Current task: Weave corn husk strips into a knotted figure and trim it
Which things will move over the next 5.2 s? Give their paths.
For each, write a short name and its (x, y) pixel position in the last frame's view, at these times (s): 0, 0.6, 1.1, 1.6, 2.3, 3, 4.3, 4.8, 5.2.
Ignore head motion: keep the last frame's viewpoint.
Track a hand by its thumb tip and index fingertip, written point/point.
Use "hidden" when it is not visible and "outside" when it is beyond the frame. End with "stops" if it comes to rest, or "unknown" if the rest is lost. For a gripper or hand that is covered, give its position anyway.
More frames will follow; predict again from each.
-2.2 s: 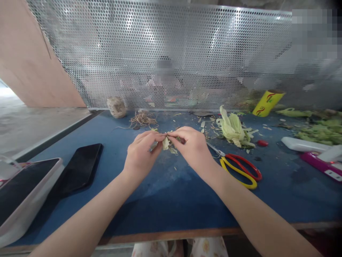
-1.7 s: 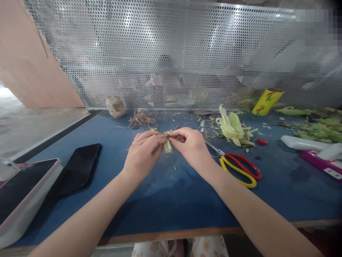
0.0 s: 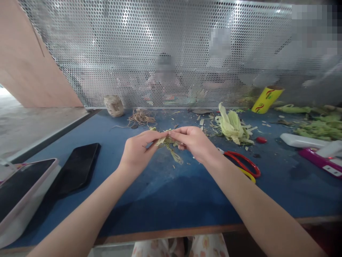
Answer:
left hand: (159, 141)/(167, 135) (161, 139)/(166, 137) (160, 137)/(165, 136) (159, 139)/(164, 137) (161, 134)/(163, 132) (162, 138)/(165, 136) (163, 140)/(156, 142) (162, 139)/(155, 142) (163, 140)/(155, 130)
right hand: (168, 133)/(168, 137) (166, 134)/(167, 137) (166, 137)/(167, 138) (167, 133)/(167, 140) (173, 133)/(174, 136) (172, 133)/(170, 134) (164, 143)/(163, 145) (163, 147)/(168, 140) (165, 144)/(163, 146)

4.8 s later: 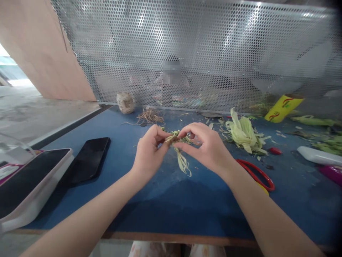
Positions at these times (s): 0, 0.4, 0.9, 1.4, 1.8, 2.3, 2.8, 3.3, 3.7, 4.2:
knotted corn husk figure: (176, 144) (179, 148) (181, 147) (182, 146) (184, 145) (184, 145) (185, 143) (181, 145) (180, 146) (179, 147)
left hand: (174, 140)/(167, 142) (175, 140)/(168, 130) (180, 141)/(170, 115) (178, 141)/(166, 127) (178, 143)/(175, 144) (172, 137)/(172, 139) (176, 146)/(178, 135) (178, 143)/(175, 141) (179, 143)/(174, 140) (177, 142)/(175, 144)
right hand: (175, 147)/(180, 141) (177, 145)/(174, 146) (179, 146)/(180, 146) (179, 144)/(182, 142) (182, 139)/(185, 141) (182, 139)/(187, 139) (182, 136)/(189, 138) (180, 140)/(185, 141) (180, 140)/(182, 143) (179, 144)/(182, 143)

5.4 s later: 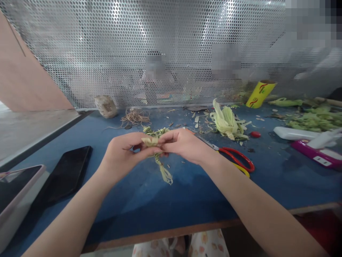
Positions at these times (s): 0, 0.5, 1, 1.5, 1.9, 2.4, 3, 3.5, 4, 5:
knotted corn husk figure: (156, 151) (150, 151) (152, 147) (159, 142) (161, 142) (156, 147) (153, 149) (155, 151) (152, 149) (158, 137)
left hand: (159, 151)/(158, 149) (153, 144)/(150, 143) (152, 137)/(151, 119) (155, 141)/(143, 114) (156, 145)/(149, 120) (153, 142)/(152, 141) (151, 136)/(155, 144) (154, 138)/(155, 150) (151, 138)/(149, 152) (151, 137)/(154, 137)
right hand: (157, 149)/(156, 150) (152, 151)/(145, 147) (153, 144)/(146, 143) (159, 133)/(157, 139) (162, 131)/(159, 136) (157, 138)/(156, 144) (150, 144)/(154, 149) (155, 147)/(155, 152) (152, 151)/(151, 154) (160, 132)/(158, 135)

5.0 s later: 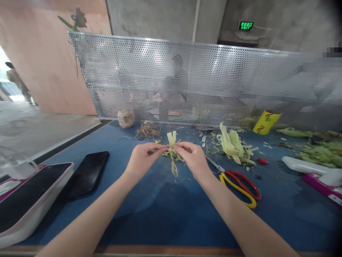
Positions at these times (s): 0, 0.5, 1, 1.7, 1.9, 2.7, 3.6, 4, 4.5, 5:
knotted corn husk figure: (172, 151) (174, 151) (175, 153) (173, 164) (174, 168) (172, 169) (171, 159) (168, 158) (169, 156) (171, 159)
left hand: (166, 150)/(168, 150) (167, 150)/(167, 152) (167, 152)/(169, 153) (168, 157)/(171, 160) (171, 163)/(174, 166) (168, 160)/(171, 146) (171, 160)/(171, 151) (170, 157)/(167, 155) (166, 147)/(169, 151) (170, 155)/(170, 158)
right hand: (174, 146)/(172, 149) (177, 146)/(175, 147) (176, 147)/(175, 149) (173, 160)/(173, 162) (174, 164)/(171, 167) (172, 162)/(170, 165) (174, 154)/(172, 154) (174, 151)/(172, 154) (176, 151)/(177, 158) (177, 152)/(178, 159)

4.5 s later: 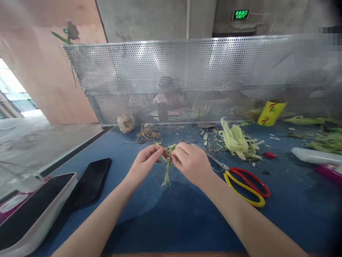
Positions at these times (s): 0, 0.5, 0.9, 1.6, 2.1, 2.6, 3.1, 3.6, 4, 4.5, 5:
knotted corn husk figure: (168, 159) (170, 161) (170, 162) (168, 156) (171, 161) (169, 172) (167, 173) (168, 173) (172, 160) (169, 163) (174, 165)
left hand: (164, 150)/(168, 154) (168, 158)/(170, 160) (168, 158)/(169, 162) (159, 156)/(161, 159) (160, 157)/(161, 161) (162, 162)/(160, 166) (162, 164)/(162, 168) (162, 163)/(161, 168) (162, 159)/(164, 162) (165, 161)/(167, 162) (167, 158)/(168, 161)
right hand: (174, 153)/(177, 160) (175, 154)/(178, 161) (175, 156)/(176, 161) (177, 155)/(179, 161) (176, 160)/(177, 163) (171, 167)/(177, 174) (170, 168)/(176, 174) (169, 169)/(173, 175) (176, 155)/(177, 156) (170, 158)/(171, 158) (171, 157)/(174, 149)

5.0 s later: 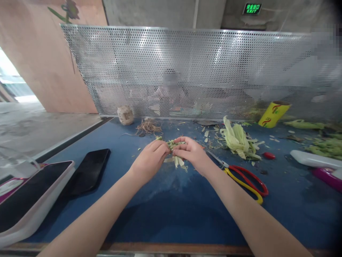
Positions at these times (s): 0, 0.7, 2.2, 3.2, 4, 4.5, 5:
knotted corn husk figure: (175, 159) (179, 166) (179, 159) (178, 161) (174, 152) (174, 154) (173, 156)
left hand: (168, 151)/(169, 155) (171, 160)/(174, 165) (172, 158)/(175, 152) (170, 158)/(177, 147) (174, 153)/(172, 141) (172, 159)/(177, 148) (173, 149)/(167, 135)
right hand: (173, 151)/(175, 143) (177, 162)/(174, 150) (173, 150)/(175, 152) (175, 151)/(175, 150) (176, 149)/(178, 150) (180, 153)/(173, 150) (178, 149)/(176, 151)

